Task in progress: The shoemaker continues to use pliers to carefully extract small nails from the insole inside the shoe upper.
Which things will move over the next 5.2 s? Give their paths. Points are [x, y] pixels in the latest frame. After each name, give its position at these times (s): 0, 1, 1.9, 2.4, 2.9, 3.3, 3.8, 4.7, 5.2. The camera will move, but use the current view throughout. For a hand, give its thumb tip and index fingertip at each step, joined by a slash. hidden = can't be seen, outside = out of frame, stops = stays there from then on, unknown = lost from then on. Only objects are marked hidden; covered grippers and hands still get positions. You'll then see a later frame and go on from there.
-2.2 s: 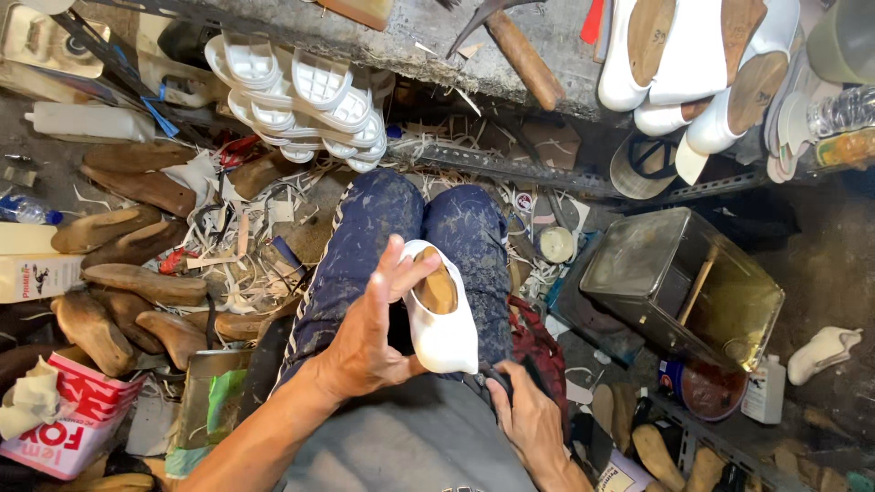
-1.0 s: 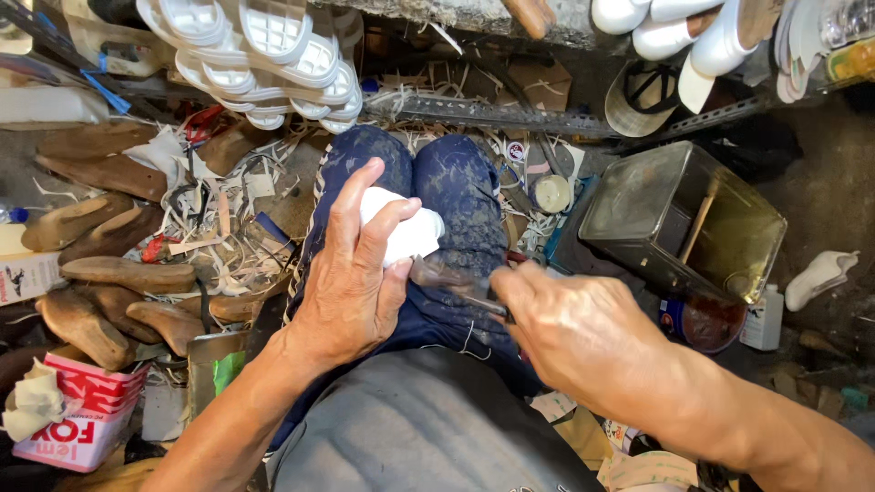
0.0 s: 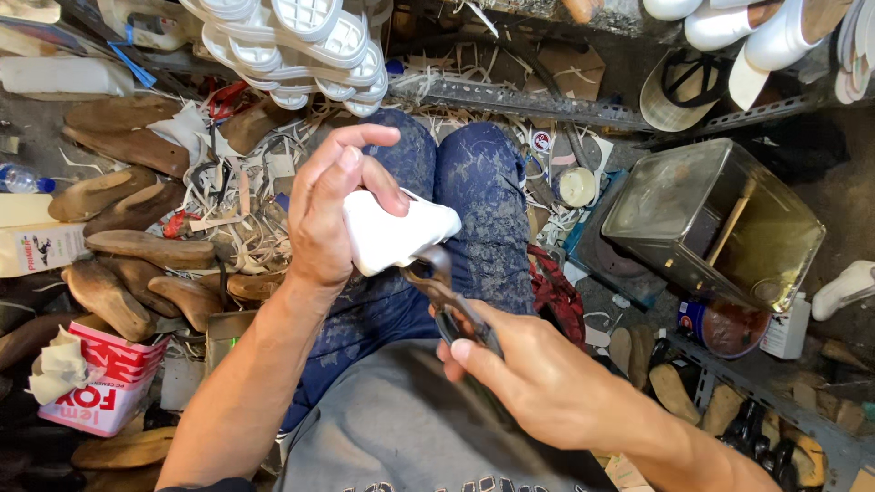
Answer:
white shoe upper on wooden last: [396, 230] [376, 212] [386, 205] [388, 218] [392, 211] [386, 210] [390, 214] [383, 223] [373, 221]
metal pincer pliers: [455, 312] [435, 295] [420, 276] [415, 293] [406, 269] [412, 292] [397, 288] [390, 304] [493, 345]
left hand: [350, 151]/[394, 134] [377, 244]/[362, 195] [350, 220]/[364, 184] [363, 242]/[369, 202] [336, 223]/[348, 188] [351, 242]/[358, 201] [335, 236]/[342, 197] [334, 252]/[335, 213] [328, 244]/[324, 209]
right hand: [459, 341]/[442, 349] [425, 302]/[439, 321] [434, 281]/[426, 257] [433, 315]/[427, 291] [417, 279]/[422, 295] [434, 303]/[426, 279] [403, 303]/[388, 277] [385, 309]/[392, 329] [482, 349]/[486, 310]

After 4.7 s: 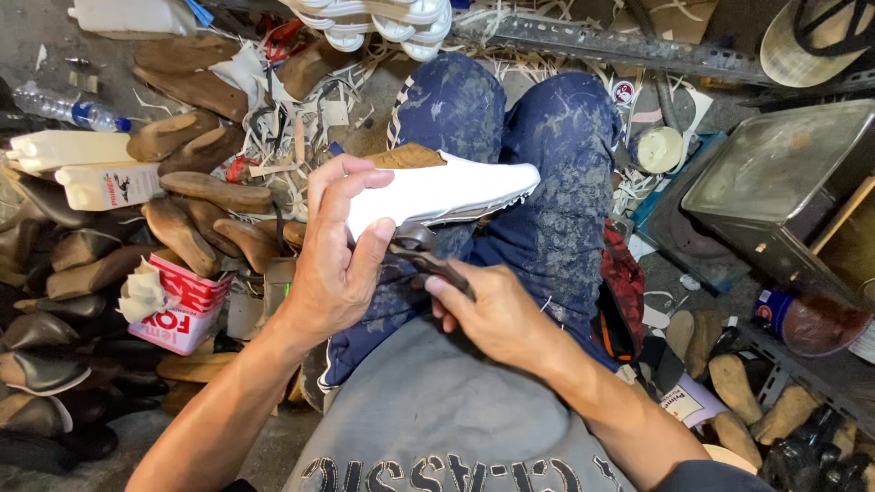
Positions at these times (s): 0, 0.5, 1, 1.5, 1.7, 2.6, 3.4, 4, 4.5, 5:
white shoe upper on wooden last: [437, 189] [426, 186] [509, 164] [520, 154] [515, 152] [476, 169] [457, 163] [510, 251] [522, 273] [545, 254]
metal pincer pliers: [437, 268] [532, 324] [551, 319] stops
wooden-handled cobbler's hammer: outside outside outside [552, 188] [591, 203] [582, 191] [534, 150] outside outside outside
left hand: [383, 219]/[386, 174] [377, 209]/[374, 169] [445, 150]/[452, 124] [490, 181]/[466, 129] [488, 179]/[464, 123] [450, 190]/[447, 132] [444, 198]/[435, 135] [510, 292]/[483, 193] [526, 324]/[438, 240] [533, 309]/[540, 235]
right hand: [433, 280]/[439, 301] [534, 332]/[542, 290] outside [526, 175]/[526, 219] [532, 186]/[522, 219] [554, 204]/[541, 191] [511, 167]/[477, 162] outside [638, 154]/[633, 118] [573, 291]/[586, 243]

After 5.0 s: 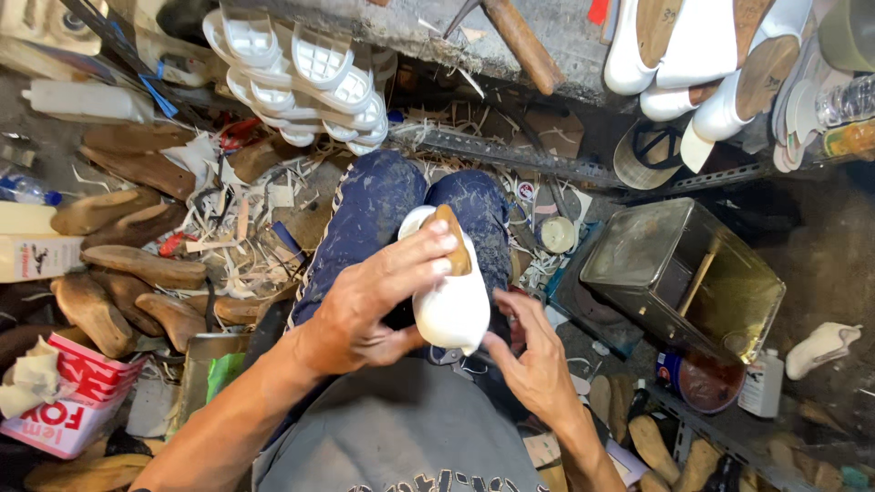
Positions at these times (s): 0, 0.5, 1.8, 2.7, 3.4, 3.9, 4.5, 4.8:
white shoe upper on wooden last: [448, 280] [431, 287] [414, 296] [388, 258] [375, 268] [411, 267] [418, 239] [418, 238]
left hand: [445, 327]/[442, 264] [432, 328]/[320, 273] [414, 222]/[420, 200] [344, 234]/[319, 175] [291, 256]/[368, 213] [314, 263]/[367, 209] [382, 257]/[372, 234] [379, 232]/[376, 235]
right hand: [486, 334]/[494, 295] [429, 302]/[498, 233] [466, 256]/[464, 232] [463, 254]/[462, 216] [398, 360]/[444, 279] [446, 351]/[470, 268] [427, 209]/[426, 196] [423, 209]/[426, 198]

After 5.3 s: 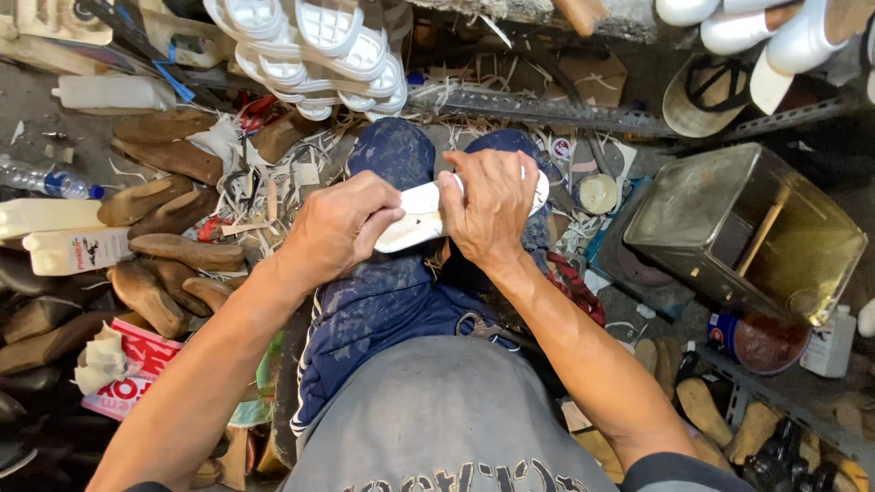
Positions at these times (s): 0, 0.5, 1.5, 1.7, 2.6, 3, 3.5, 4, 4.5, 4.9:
white shoe upper on wooden last: [435, 210] [439, 213] [446, 215] [453, 212] [455, 217] [460, 216] [409, 239] [443, 290] [432, 277] [410, 242]
left hand: [398, 212]/[398, 212] [411, 223]/[412, 209] [431, 199]/[422, 201] [432, 219]/[425, 204] [444, 208]/[435, 197] [443, 215]/[431, 188] [411, 276]/[400, 229] [446, 337]/[394, 269] [428, 320]/[399, 256] [367, 275]/[372, 232]
right hand: [442, 174]/[445, 160] [449, 178]/[446, 154] [460, 183]/[463, 136] [472, 181]/[469, 131] [472, 188]/[477, 130] [470, 202]/[479, 143] [463, 272]/[460, 228] [496, 309]/[508, 267] [529, 274]/[530, 247] [409, 259]/[409, 231]

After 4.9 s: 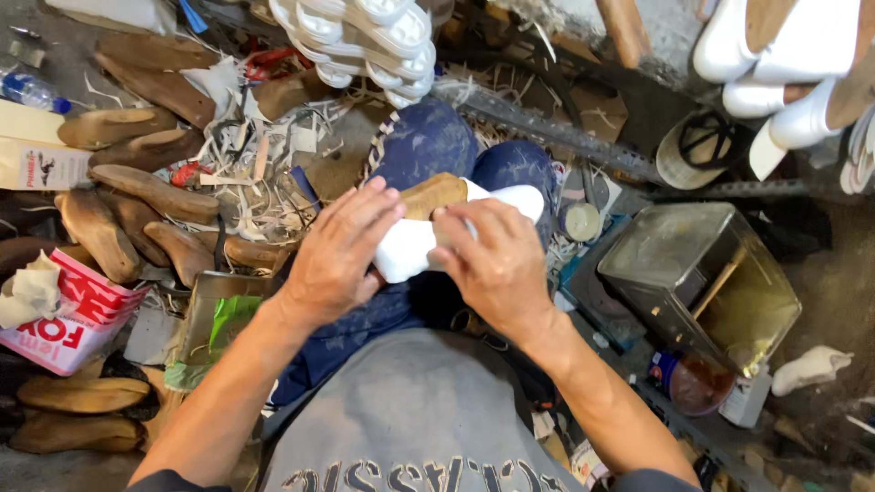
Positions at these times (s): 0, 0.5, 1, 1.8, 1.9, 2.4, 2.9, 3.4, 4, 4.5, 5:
white shoe upper on wooden last: [437, 221] [436, 220] [428, 238] [519, 275] [522, 276] [453, 193] [470, 183] [477, 186] [480, 183] [489, 194] [507, 183]
metal pincer pliers: [485, 336] [485, 336] [485, 336] [493, 333] [494, 333] [499, 331] [539, 323] [471, 253] [477, 242] [474, 256] [512, 246]
left hand: [381, 247]/[404, 204] [420, 268]/[420, 236] [411, 279]/[405, 201] [539, 313]/[490, 222] [540, 313]/[498, 225] [430, 232]/[389, 131] [433, 207]/[425, 155] [434, 214]/[447, 177] [436, 209]/[446, 172] [439, 226]/[454, 170] [455, 198]/[473, 165]
right hand: [435, 239]/[440, 210] [421, 242]/[432, 239] [446, 234]/[453, 230] [549, 272]/[541, 237] [542, 275]/[541, 236] [511, 318]/[522, 321] [552, 327]/[503, 299] [478, 279]/[475, 243] [489, 263]/[487, 237] [489, 280]/[486, 257] [530, 277]/[527, 238]

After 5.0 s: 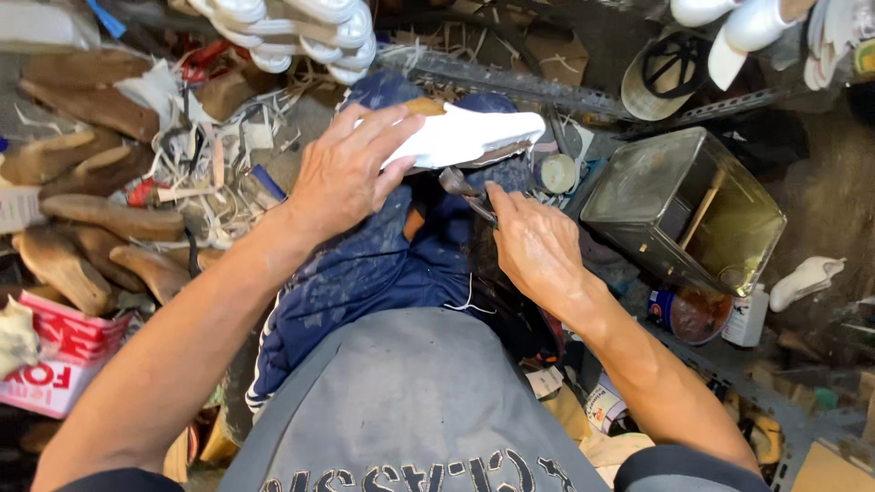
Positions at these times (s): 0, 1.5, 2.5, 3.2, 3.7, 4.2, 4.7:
white shoe upper on wooden last: [458, 135] [461, 133] [477, 217] [481, 223] [432, 116] [462, 109] [471, 101]
metal pincer pliers: [476, 201] [476, 180] [514, 226] [519, 226] [505, 217] [497, 159] [501, 170]
left hand: [407, 161]/[418, 121] [420, 161]/[431, 117] [462, 263]/[424, 201] [465, 271]/[467, 243] [396, 167]/[379, 104] [426, 144]/[442, 96] [437, 143]/[449, 90]
right hand: [500, 231]/[491, 192] [476, 204]/[470, 161] [515, 216]/[500, 208] [520, 216]/[505, 206] [509, 229]/[507, 210] [512, 183]/[511, 164] [513, 177]/[514, 167]

